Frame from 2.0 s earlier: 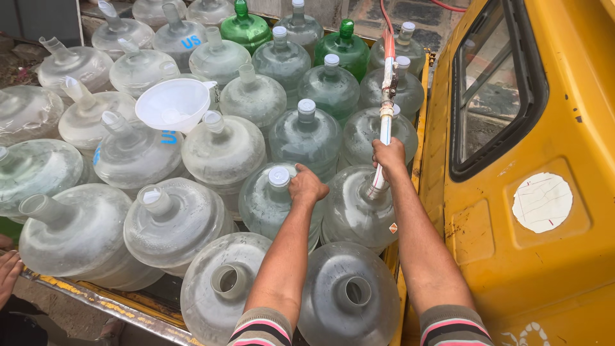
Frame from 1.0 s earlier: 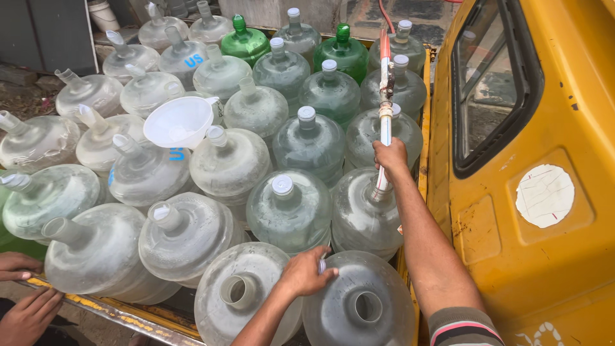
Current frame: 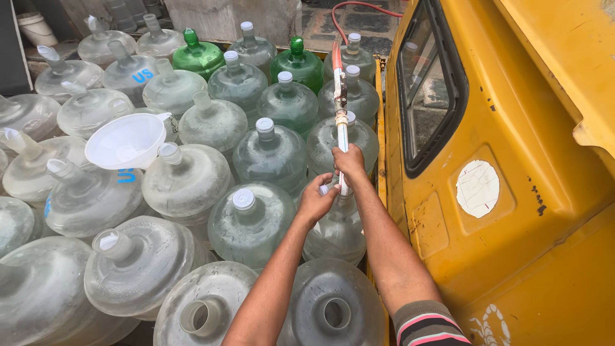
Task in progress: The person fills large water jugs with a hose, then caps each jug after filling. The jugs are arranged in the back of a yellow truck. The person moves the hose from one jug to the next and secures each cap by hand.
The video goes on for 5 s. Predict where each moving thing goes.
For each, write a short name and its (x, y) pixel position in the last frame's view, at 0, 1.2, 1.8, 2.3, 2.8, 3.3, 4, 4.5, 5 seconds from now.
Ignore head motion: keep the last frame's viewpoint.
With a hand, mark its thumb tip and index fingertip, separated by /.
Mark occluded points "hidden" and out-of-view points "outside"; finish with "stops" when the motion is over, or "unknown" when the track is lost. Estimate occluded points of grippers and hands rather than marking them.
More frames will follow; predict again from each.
left hand: (341, 183)/(335, 174) (352, 187)/(349, 177) stops

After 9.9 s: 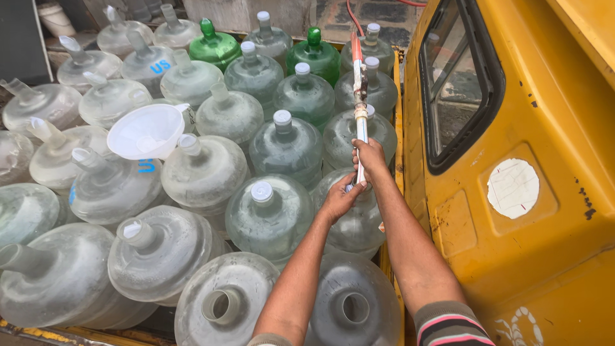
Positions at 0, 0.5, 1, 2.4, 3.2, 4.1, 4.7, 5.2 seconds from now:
white plastic jug cap: (348, 187) (348, 187) (337, 200) (344, 216) (347, 216) hidden hidden hidden
left hand: (368, 180)/(365, 169) (368, 180)/(365, 170) (331, 170)/(343, 179) (354, 214)/(343, 197) (354, 216)/(348, 210) (16, 287)/(21, 276) (270, 337)/(285, 324) (359, 168)/(355, 161)

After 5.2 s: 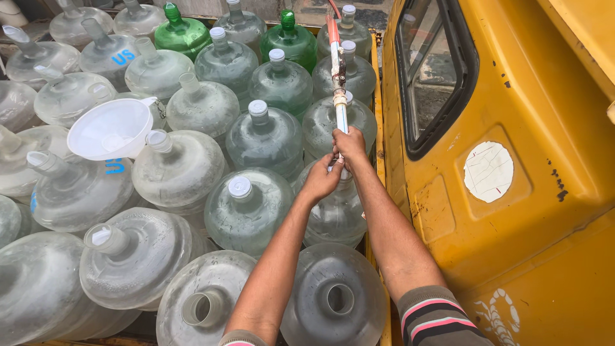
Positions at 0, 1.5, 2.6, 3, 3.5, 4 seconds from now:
left hand: (339, 159)/(335, 152) (347, 171)/(346, 157) (305, 169)/(311, 170) (306, 168)/(316, 169) (314, 169)/(322, 168) (320, 170)/(328, 173)

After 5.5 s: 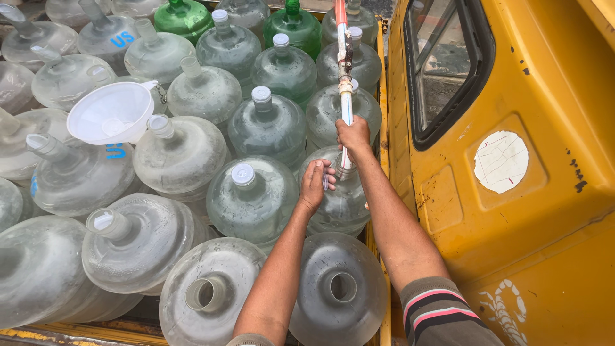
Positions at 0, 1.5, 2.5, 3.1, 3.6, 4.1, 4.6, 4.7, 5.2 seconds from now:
orange hose with white pipe nozzle: (345, 86) (344, 86) (345, 86) (346, 87) (348, 86) (354, 76) (360, 57) (361, 71) (348, 157)
white plastic jug cap: hidden hidden (304, 253) (305, 253) (305, 249) (258, 279) (303, 183) (323, 169) hidden
right hand: (338, 122)/(339, 126) (337, 121)/(339, 125) (338, 121)/(340, 125) (338, 121)/(341, 125) (341, 121)/(343, 125) (348, 111)/(350, 115) (352, 94)/(353, 99) (354, 110)/(355, 115) (343, 208)/(345, 212)

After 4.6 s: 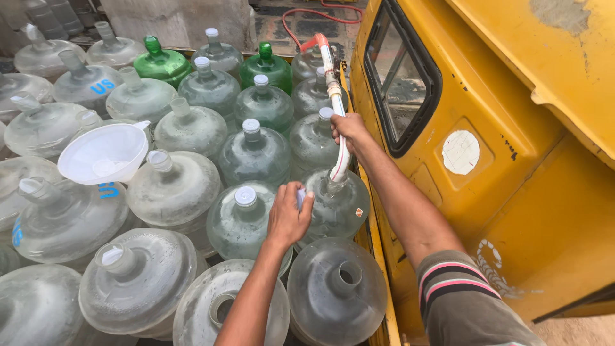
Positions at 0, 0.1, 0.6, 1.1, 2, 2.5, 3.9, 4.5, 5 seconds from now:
orange hose with white pipe nozzle: (333, 89) (336, 100) (338, 170) (331, 192) (326, 184) (322, 182) (330, 179) stops
white plastic jug cap: (301, 197) (315, 184) hidden hidden (338, 174) stops
left hand: (311, 195)/(301, 188) (326, 184)/(315, 176) (356, 173)/(336, 164) (347, 180)/(341, 172) (342, 258)/(329, 234) (346, 238)/(329, 228) (349, 245)/(329, 231) stops
right hand: (330, 120)/(331, 124) (334, 133)/(335, 136) (339, 214)/(342, 218) (329, 236)/(332, 238) (330, 215)/(327, 220) (320, 195)/(319, 197) (312, 203)/(323, 201) stops

